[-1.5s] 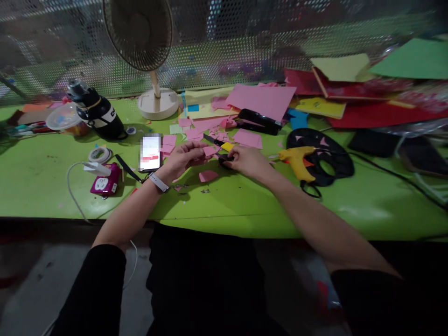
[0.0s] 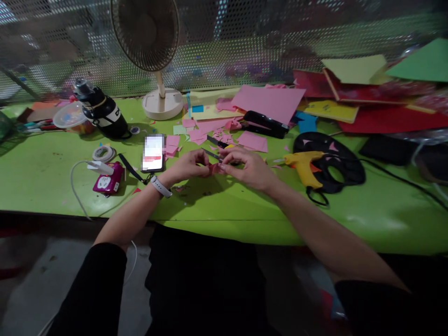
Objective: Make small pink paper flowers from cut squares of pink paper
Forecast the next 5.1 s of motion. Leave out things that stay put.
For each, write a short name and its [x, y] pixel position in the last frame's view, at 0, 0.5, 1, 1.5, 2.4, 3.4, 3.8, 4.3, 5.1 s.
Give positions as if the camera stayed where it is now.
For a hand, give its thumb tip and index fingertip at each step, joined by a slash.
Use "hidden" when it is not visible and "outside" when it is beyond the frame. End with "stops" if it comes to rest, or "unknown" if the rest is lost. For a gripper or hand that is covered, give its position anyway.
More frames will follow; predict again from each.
pink paper petal stack: [214, 170] [215, 165] [215, 166] [214, 167] [218, 162] stops
left hand: [213, 171]/[208, 167] [215, 169]/[219, 160] [216, 169]/[220, 163] [216, 165]/[219, 164] [217, 166]/[216, 163] [216, 162]/[214, 164] stops
right hand: [217, 167]/[222, 169] [217, 164]/[225, 166] [217, 165]/[225, 168] [218, 167]/[225, 169] [217, 162]/[222, 157] stops

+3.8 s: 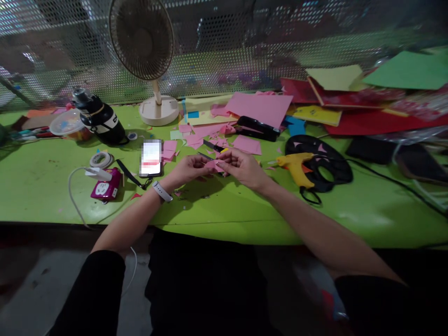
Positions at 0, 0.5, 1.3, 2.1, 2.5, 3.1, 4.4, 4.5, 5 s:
black stapler: [256, 129] [256, 129] [256, 129] [256, 129] [256, 129] [252, 124] [252, 187] [253, 187] [247, 185]
pink paper petal stack: [215, 166] [215, 165] [215, 165] [210, 161] [211, 164] [211, 164] [226, 186] stops
left hand: [215, 169]/[213, 167] [215, 169]/[214, 167] [213, 167]/[211, 168] [207, 163]/[204, 164] [208, 166]/[205, 166] [209, 166]/[203, 167] [227, 184]/[223, 188] [228, 184]/[224, 188] [229, 186]/[226, 185]
right hand: [215, 165]/[217, 161] [214, 167]/[217, 162] [216, 166]/[218, 161] [266, 143]/[270, 142] [328, 143]/[326, 143] [253, 129]/[254, 120] [256, 192]/[254, 184] [255, 192]/[253, 184] [215, 159]/[215, 155]

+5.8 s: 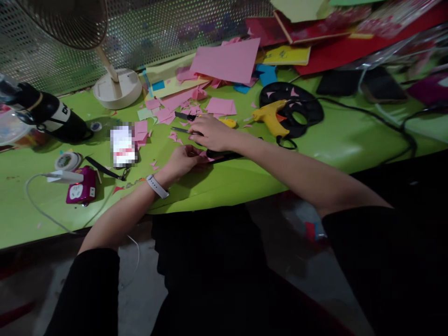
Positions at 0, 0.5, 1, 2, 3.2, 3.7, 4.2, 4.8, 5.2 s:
black stapler: [222, 154] [221, 154] [221, 154] [221, 155] [220, 154] hidden hidden [223, 150] [230, 84]
pink paper petal stack: [206, 158] [205, 158] [205, 158] [205, 158] hidden hidden hidden [207, 158] [196, 129]
left hand: [208, 157]/[202, 156] [208, 157]/[202, 156] [208, 157]/[202, 156] [208, 158]/[204, 156] [256, 134]/[234, 143] [254, 136]/[230, 145] [214, 121]/[215, 112] [207, 160]/[205, 154] [192, 133]/[191, 131]

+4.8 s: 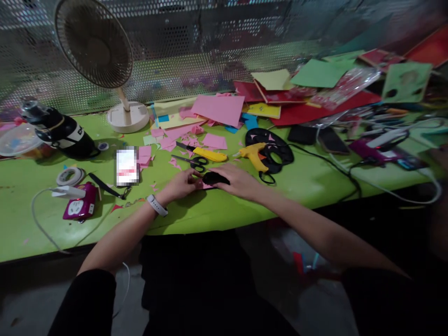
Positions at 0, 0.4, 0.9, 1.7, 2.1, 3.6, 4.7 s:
black stapler: [218, 179] [226, 131] [230, 129] stops
pink paper petal stack: [204, 184] [197, 159] [196, 160] [182, 160] [183, 162] [184, 164] [186, 166]
left hand: [204, 186]/[203, 180] [194, 163]/[192, 160] [193, 165]/[191, 167] [182, 158]/[180, 163] [184, 159]/[181, 164] stops
right hand: [212, 186]/[205, 174] [220, 137]/[215, 124] [219, 131]/[220, 126] [186, 165]/[184, 163] [185, 166]/[187, 164] [186, 167]/[187, 168] [187, 169]/[186, 170]

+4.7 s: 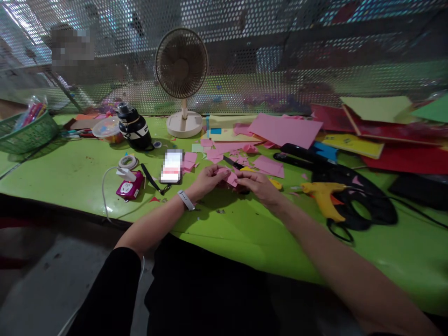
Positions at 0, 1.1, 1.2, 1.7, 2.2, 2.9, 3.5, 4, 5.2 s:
pink paper petal stack: [231, 178] [235, 181] [236, 181] [240, 183] [236, 184] [238, 187] [236, 189] stops
left hand: [230, 173]/[229, 175] [238, 178]/[239, 173] [238, 177]/[239, 172] [240, 180]/[245, 177] [242, 193]/[245, 180] [244, 195]/[246, 182] [242, 195]/[244, 184] [242, 195]/[243, 186] [242, 195]/[248, 182]
right hand: [233, 182]/[230, 183] [234, 185]/[232, 184] [235, 186]/[232, 184] [238, 184]/[230, 182] [240, 188]/[223, 178] [236, 190]/[226, 185] stops

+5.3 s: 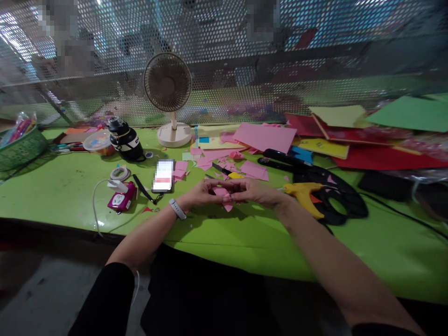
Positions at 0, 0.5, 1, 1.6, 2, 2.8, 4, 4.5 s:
pink paper petal stack: [224, 198] [223, 191] [221, 180] [223, 179] [224, 177] [226, 178] stops
left hand: [231, 202]/[236, 188] [230, 196]/[231, 180] [221, 188]/[220, 169] [217, 174]/[220, 176] [218, 175]/[223, 174] [222, 179]/[227, 175] [222, 180]/[228, 175] [224, 185]/[230, 180]
right hand: [226, 200]/[214, 187] [225, 193]/[216, 182] [223, 186]/[222, 176] [230, 181]/[225, 173] [231, 179]/[227, 171] [228, 180]/[230, 186] [226, 180]/[231, 187] [227, 184]/[230, 189]

